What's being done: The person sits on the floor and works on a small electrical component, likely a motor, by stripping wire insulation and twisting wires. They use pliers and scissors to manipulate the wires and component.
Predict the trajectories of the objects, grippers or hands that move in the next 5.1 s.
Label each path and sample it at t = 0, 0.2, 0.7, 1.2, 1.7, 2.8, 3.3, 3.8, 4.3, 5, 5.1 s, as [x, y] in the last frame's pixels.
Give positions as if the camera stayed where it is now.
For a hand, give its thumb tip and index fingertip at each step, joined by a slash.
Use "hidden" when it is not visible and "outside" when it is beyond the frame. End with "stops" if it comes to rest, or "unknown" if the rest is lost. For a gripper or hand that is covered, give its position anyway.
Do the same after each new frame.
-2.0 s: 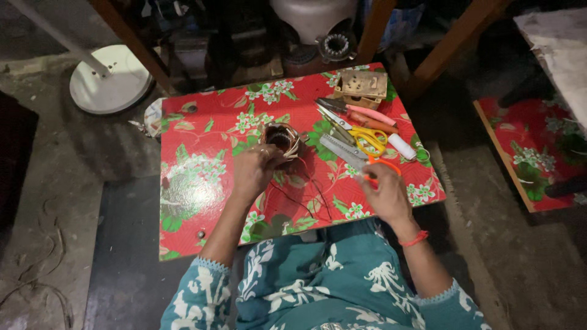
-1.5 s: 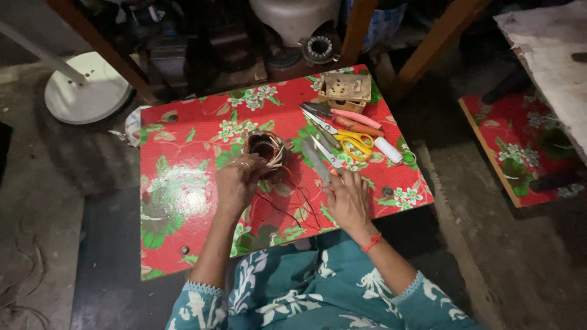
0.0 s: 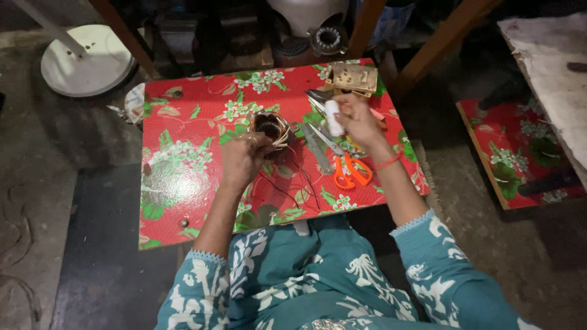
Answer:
white thread spool: [334, 118] [350, 128] [347, 146] stops
left hand: [271, 149]/[269, 144] [271, 148]/[270, 144] [272, 149]/[271, 145] [270, 150]/[271, 145] [272, 151]/[270, 145] [268, 150]/[279, 130] [271, 150]/[271, 131] [271, 150]/[269, 132] [270, 151]/[270, 139] [272, 151]/[272, 145] [272, 151]/[272, 145]
right hand: [334, 116]/[332, 100] [350, 128]/[352, 112] [336, 162]/[343, 157] [337, 172]/[342, 170] [338, 167]/[341, 162] [280, 142]/[280, 142] [288, 151]/[293, 151] [306, 167]/[312, 168] [308, 170]/[312, 173] [304, 176]/[307, 179] [301, 181]/[305, 185]

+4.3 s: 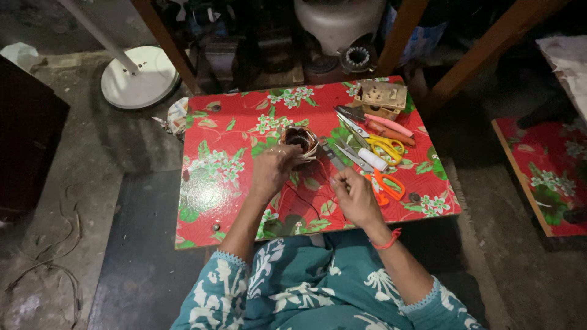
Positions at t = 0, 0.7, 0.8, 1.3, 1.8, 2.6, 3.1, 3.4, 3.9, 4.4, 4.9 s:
left hand: [298, 160]/[299, 149] [300, 161]/[300, 155] [300, 160]/[301, 155] [301, 162]/[300, 155] [301, 160]/[299, 151] [298, 167]/[312, 153] stops
right hand: [334, 180]/[337, 183] [329, 186]/[332, 190] [326, 191]/[330, 195] [317, 189]/[319, 199] [332, 178]/[334, 182] [311, 169]/[315, 168] [311, 136]/[310, 129] [309, 134]/[313, 132] [318, 144]/[313, 135] [317, 147]/[315, 141] [320, 144]/[315, 143]

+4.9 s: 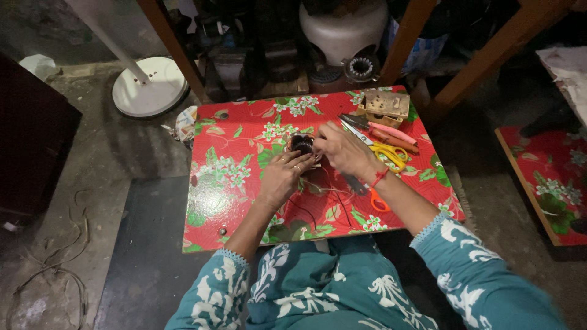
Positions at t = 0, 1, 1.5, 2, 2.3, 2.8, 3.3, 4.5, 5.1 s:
right hand: [324, 151]/[319, 149] [334, 149]/[322, 142] [333, 157]/[318, 150] [322, 151]/[328, 155] [323, 147]/[327, 157] [327, 151]/[318, 137] [321, 153]/[318, 149] [332, 151]/[329, 137] [330, 156]/[324, 144]

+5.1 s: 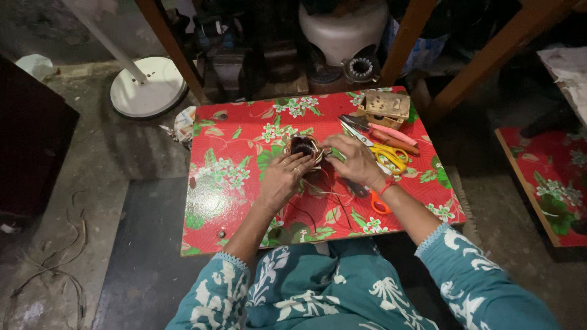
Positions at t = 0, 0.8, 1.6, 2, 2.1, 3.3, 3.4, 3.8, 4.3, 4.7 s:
right hand: [328, 158]/[322, 146] [328, 161]/[328, 155] [328, 154]/[335, 157] [324, 191]/[326, 190] [304, 224]/[300, 225] [324, 157]/[323, 149] [323, 158]/[322, 150] [322, 154]/[325, 155] [311, 149]/[312, 141] [242, 219]/[234, 196]

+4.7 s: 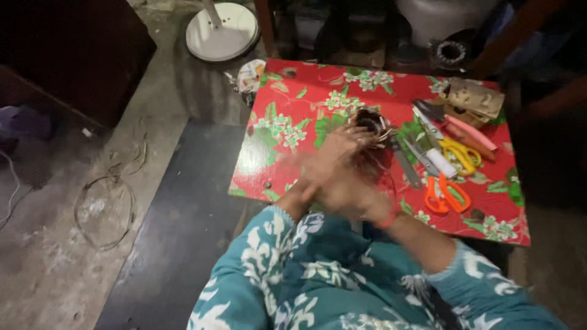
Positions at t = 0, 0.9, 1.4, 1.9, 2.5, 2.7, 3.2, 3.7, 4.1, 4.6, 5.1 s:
right hand: [307, 168]/[301, 145] [294, 215]/[282, 198] [323, 192]/[327, 170] [248, 277]/[216, 270] [395, 133]/[402, 125] [401, 131]/[402, 130] [376, 119]/[382, 128] [382, 119]/[382, 126] [390, 120]/[393, 122] [402, 115]/[402, 111] [392, 111]/[393, 111]

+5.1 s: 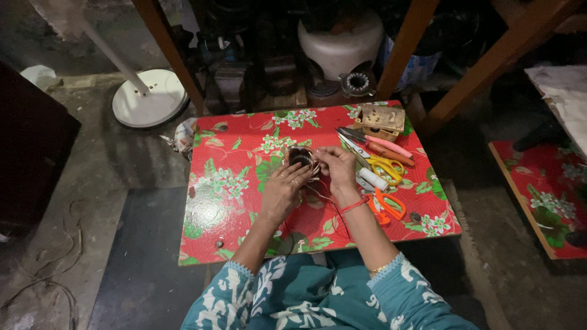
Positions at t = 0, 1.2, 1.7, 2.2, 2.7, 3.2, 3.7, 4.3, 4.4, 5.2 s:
right hand: [319, 152]/[319, 151] [330, 145]/[327, 142] [322, 146]/[322, 143] [318, 153]/[316, 152] [319, 154]/[321, 153] [316, 146]/[318, 147] [320, 143]/[326, 139] [305, 160]/[311, 162] [306, 159]/[310, 163] [319, 203]/[315, 201]

